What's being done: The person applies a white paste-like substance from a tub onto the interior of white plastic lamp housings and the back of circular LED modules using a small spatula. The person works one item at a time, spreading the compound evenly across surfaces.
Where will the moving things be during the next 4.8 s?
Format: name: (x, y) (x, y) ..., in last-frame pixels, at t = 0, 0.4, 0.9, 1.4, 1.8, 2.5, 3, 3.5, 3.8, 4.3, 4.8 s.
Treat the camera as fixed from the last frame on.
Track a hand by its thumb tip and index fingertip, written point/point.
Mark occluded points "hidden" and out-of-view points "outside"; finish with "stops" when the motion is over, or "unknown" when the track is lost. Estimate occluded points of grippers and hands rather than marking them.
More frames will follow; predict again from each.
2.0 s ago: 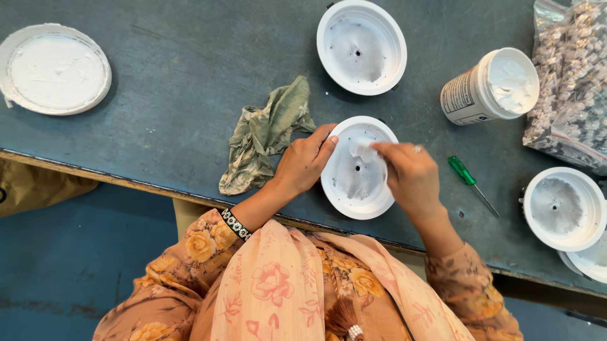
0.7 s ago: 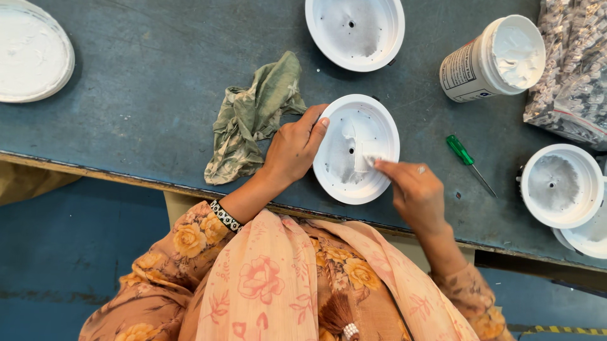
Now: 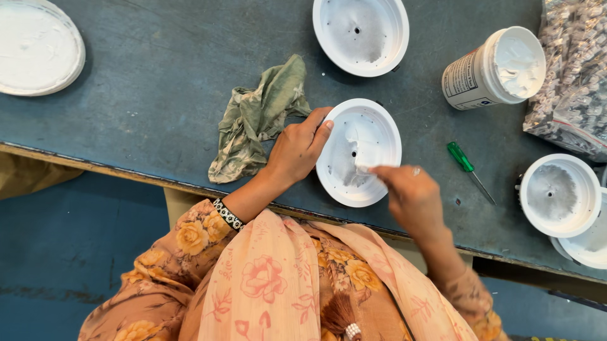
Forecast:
small metal spatula: (367, 170) (371, 155) (333, 149) (363, 145) (355, 145) (363, 143) (359, 154) (371, 160) (368, 158) (356, 159) (377, 166)
left hand: (328, 124)/(330, 113) (328, 122)/(333, 113) (326, 119)/(331, 111) (325, 118)/(332, 111) (326, 117)/(332, 110) (325, 117)/(330, 110) (326, 117)/(331, 111) (324, 116)/(329, 110) (324, 117)/(329, 110) (324, 118)/(330, 110) (323, 110)/(327, 102)
right hand: (381, 177)/(375, 170) (391, 163)/(380, 151) (351, 166)/(334, 152) (376, 156)/(363, 147) (372, 156)/(358, 146) (379, 151)/(365, 141) (378, 161)/(365, 154) (384, 157)/(379, 149) (380, 162)/(374, 154) (370, 166)/(363, 157) (389, 175)/(387, 163)

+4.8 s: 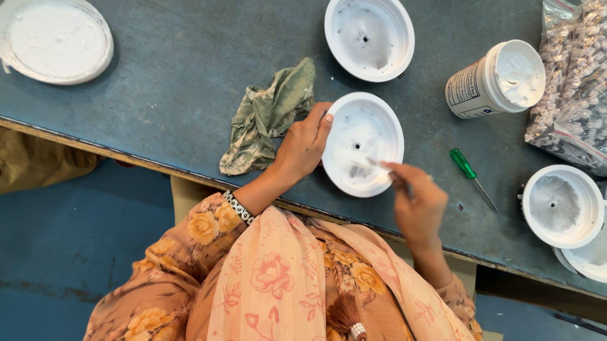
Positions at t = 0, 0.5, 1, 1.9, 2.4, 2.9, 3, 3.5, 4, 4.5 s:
white round lamp housing: (362, 145) (371, 152) (375, 159) (373, 158) (370, 154) (370, 154) (369, 155) (370, 154) (364, 155) (364, 154)
small metal spatula: (381, 167) (410, 155) (379, 136) (366, 147) (387, 150) (391, 147) (388, 141) (385, 175) (343, 135) (352, 131)
left hand: (331, 111)/(335, 105) (351, 121)/(338, 98) (350, 132)/(349, 121) (348, 129)/(346, 119) (345, 127)/(344, 115) (344, 128)/(341, 117) (343, 128)/(342, 116) (344, 127)/(341, 116) (336, 119)/(338, 117) (335, 117)/(337, 115)
right hand: (393, 175)/(391, 164) (417, 162)/(416, 149) (393, 155)/(384, 139) (380, 162)/(369, 147) (408, 156)/(394, 151) (405, 157)/(397, 147) (401, 148)/(393, 140) (405, 188)/(391, 174) (356, 148)/(347, 137) (368, 145)/(357, 136)

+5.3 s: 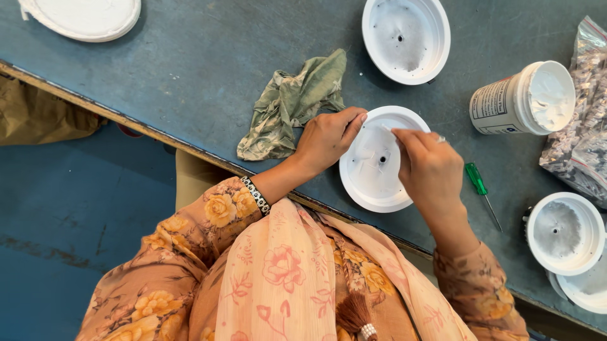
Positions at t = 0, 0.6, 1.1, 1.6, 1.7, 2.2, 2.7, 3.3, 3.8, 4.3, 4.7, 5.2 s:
white round lamp housing: (385, 159) (387, 161) (389, 157) (386, 161) (385, 168) (381, 173) (381, 173) (390, 162) (394, 159) (395, 158) (417, 183) (417, 183)
small metal spatula: (391, 131) (378, 189) (416, 154) (392, 148) (387, 162) (393, 151) (375, 150) (432, 160) (408, 164) (435, 138) (494, 182) (461, 187)
left hand: (363, 118)/(364, 117) (363, 121)/(362, 118) (360, 119)/(360, 116) (360, 121)/(360, 118) (362, 120)/(362, 119) (368, 135)/(367, 125) (368, 136)/(368, 124) (364, 127)/(363, 114) (364, 126)/(363, 111) (367, 122)/(363, 110) (372, 14)/outside outside
right hand: (400, 142)/(395, 131) (399, 215)/(381, 201) (432, 167)/(423, 155) (392, 161)/(388, 149) (387, 177)/(384, 163) (403, 164)/(397, 152) (391, 165)/(379, 152) (437, 170)/(438, 158) (412, 183)/(402, 166) (448, 158)/(445, 143) (493, 188)/(500, 179) (461, 194)/(466, 187)

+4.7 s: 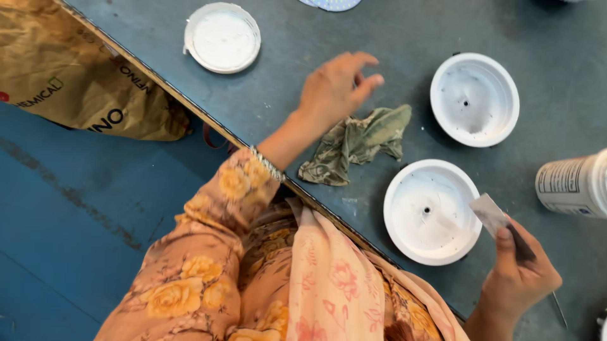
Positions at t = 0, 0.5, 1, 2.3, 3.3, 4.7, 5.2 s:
small metal spatula: (500, 224) (473, 232) (470, 212) (480, 217) (569, 171) (556, 169) (602, 166)
round LED module plate: (330, 3) outside (308, 42) (296, 49) (312, 58) (334, 104) (330, 102)
left hand: (377, 83)/(371, 66) outside (321, 15)/outside (340, 63)/outside (269, 22)/(320, 18) (293, 75)/(333, 55) (290, 74)/(330, 55)
right hand: (499, 230)/(506, 222) (473, 238)/(479, 232) (473, 215)/(482, 204) (484, 220)/(489, 215) (589, 181)/(569, 164) (559, 174)/(552, 163) outside

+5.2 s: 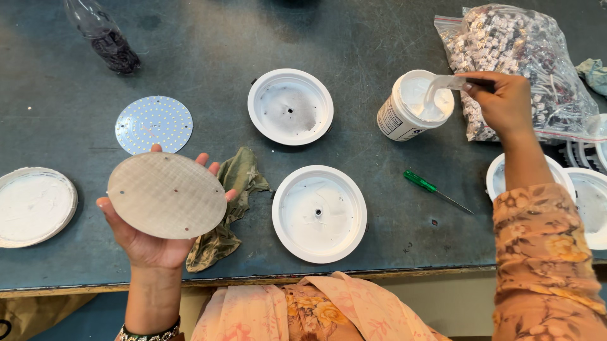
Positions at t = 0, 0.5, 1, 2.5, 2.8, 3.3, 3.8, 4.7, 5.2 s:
small metal spatula: (457, 83) (457, 82) (467, 82) (363, 115) (308, 142) (296, 201) (292, 198) (295, 207) (302, 192)
round LED module plate: (167, 194) (171, 197) (302, 162) (316, 121) (282, 136) (252, 159) (276, 178) (276, 182) (279, 187)
left hand: (98, 204)/(159, 145) (90, 213)/(164, 147) (258, 140)/(303, 129) (258, 99)/(309, 82) (218, 116)/(276, 83) (186, 145)/(235, 108) (237, 151)/(276, 127) (236, 158)/(271, 135) (236, 158)/(284, 138)
right hand: (465, 87)/(460, 74) (454, 89)/(451, 79) (469, 87)/(471, 75) (384, 121)/(374, 108) (338, 152)/(323, 143) (325, 220)/(307, 214) (320, 211)/(303, 204) (323, 219)/(305, 215) (328, 199)/(317, 196)

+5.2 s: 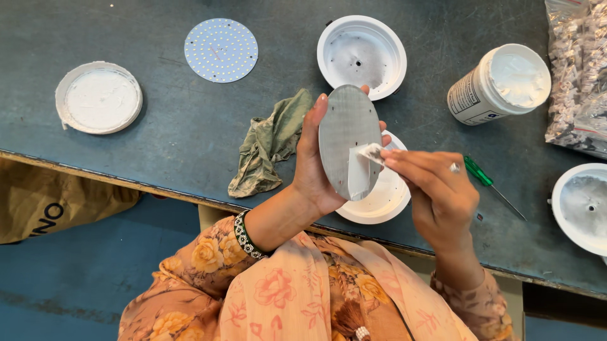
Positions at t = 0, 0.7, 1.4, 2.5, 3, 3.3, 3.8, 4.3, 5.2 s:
small metal spatula: (376, 153) (365, 185) (353, 177) (368, 192) (391, 127) (386, 121) (368, 125) (356, 147) (399, 122)
round LED module plate: (350, 142) (333, 131) (336, 132) (329, 130) (361, 159) (364, 162) (360, 160) (355, 155) (353, 155)
left hand: (317, 97)/(368, 90) (296, 88)/(343, 76) (302, 98)/(333, 75) (286, 91)/(340, 77) (343, 123)/(379, 105) (346, 122)/(380, 106) (339, 119)/(374, 107) (328, 114)/(364, 104) (321, 113)/(377, 98)
right hand: (401, 168)/(394, 161) (392, 199)/(380, 189) (381, 194)/(371, 184) (391, 207)/(382, 198) (414, 146)/(408, 130) (405, 139)/(399, 125) (379, 150)/(375, 134) (366, 173)/(358, 157) (425, 143)/(419, 129)

